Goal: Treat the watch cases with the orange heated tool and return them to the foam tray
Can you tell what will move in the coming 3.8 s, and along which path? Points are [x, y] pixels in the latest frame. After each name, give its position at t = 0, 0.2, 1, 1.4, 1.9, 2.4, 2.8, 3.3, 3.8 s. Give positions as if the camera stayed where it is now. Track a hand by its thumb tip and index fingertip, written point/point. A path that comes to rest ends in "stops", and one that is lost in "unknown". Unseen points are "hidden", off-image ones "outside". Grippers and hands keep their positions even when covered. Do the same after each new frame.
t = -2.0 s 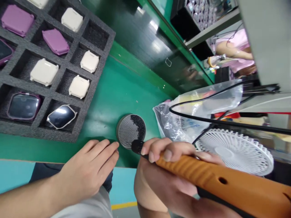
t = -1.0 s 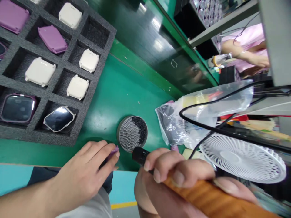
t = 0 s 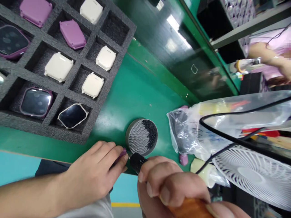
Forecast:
orange electric tool with black tip: [187, 208] [191, 213] [245, 217] outside [206, 217] [192, 210] outside [232, 212] outside
right hand: outside/[179, 194] [200, 200]/[165, 203] unknown

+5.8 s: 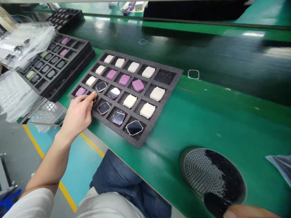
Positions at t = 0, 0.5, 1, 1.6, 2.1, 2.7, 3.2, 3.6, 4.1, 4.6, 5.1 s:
purple watch case: [94, 99] [86, 99] hidden hidden hidden hidden hidden hidden hidden hidden hidden
purple watch case: [81, 92] [116, 125] [173, 180] [170, 175] [173, 181] [173, 181] [172, 181] [174, 183] [175, 181] [173, 180] [172, 181]

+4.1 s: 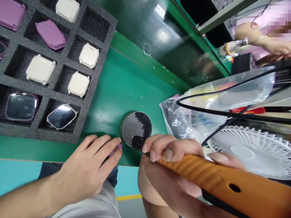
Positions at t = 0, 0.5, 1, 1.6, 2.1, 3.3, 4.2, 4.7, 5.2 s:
orange electric tool with black tip: [214, 180] [200, 194] [189, 189] [214, 202] [220, 188] [191, 190] [222, 199] [222, 185] [229, 196]

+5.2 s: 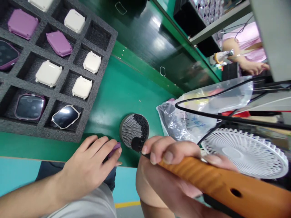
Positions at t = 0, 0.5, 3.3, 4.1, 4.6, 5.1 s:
orange electric tool with black tip: [211, 182] [191, 183] hidden [224, 188] [216, 187] [210, 186]
white watch case: hidden hidden [96, 156] [114, 148] stops
left hand: [116, 161]/[120, 150] [117, 160]/[121, 150] [71, 162]/[89, 150] [114, 155]/[119, 147] [113, 155]/[119, 146] [112, 158]/[119, 149]
right hand: [266, 217]/[209, 159] [213, 199]/[199, 178] unknown

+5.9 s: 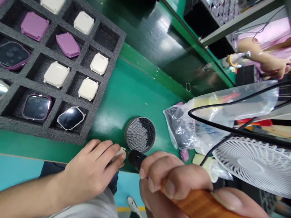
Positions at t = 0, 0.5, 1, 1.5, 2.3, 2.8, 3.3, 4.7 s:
orange electric tool with black tip: [199, 204] [181, 199] [245, 202] [228, 189] [199, 197] [180, 193] [242, 203] [198, 195]
right hand: [246, 217]/[230, 210] [193, 189]/[158, 193] unknown

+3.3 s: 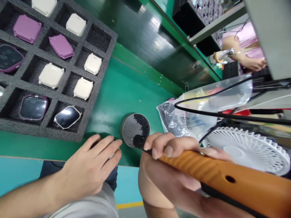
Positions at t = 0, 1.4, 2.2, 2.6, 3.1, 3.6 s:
orange electric tool with black tip: [214, 174] [182, 174] [216, 181] [212, 165] [208, 164] [190, 179]
left hand: [113, 162]/[121, 151] [112, 154]/[118, 149] [112, 156]/[118, 147] [113, 158]/[117, 149] [112, 158]/[120, 149] [114, 158]/[120, 149]
right hand: [261, 215]/[206, 152] [196, 176]/[188, 164] outside/[203, 154] [290, 215]/[199, 144] [268, 205]/[201, 147] [212, 188]/[199, 171]

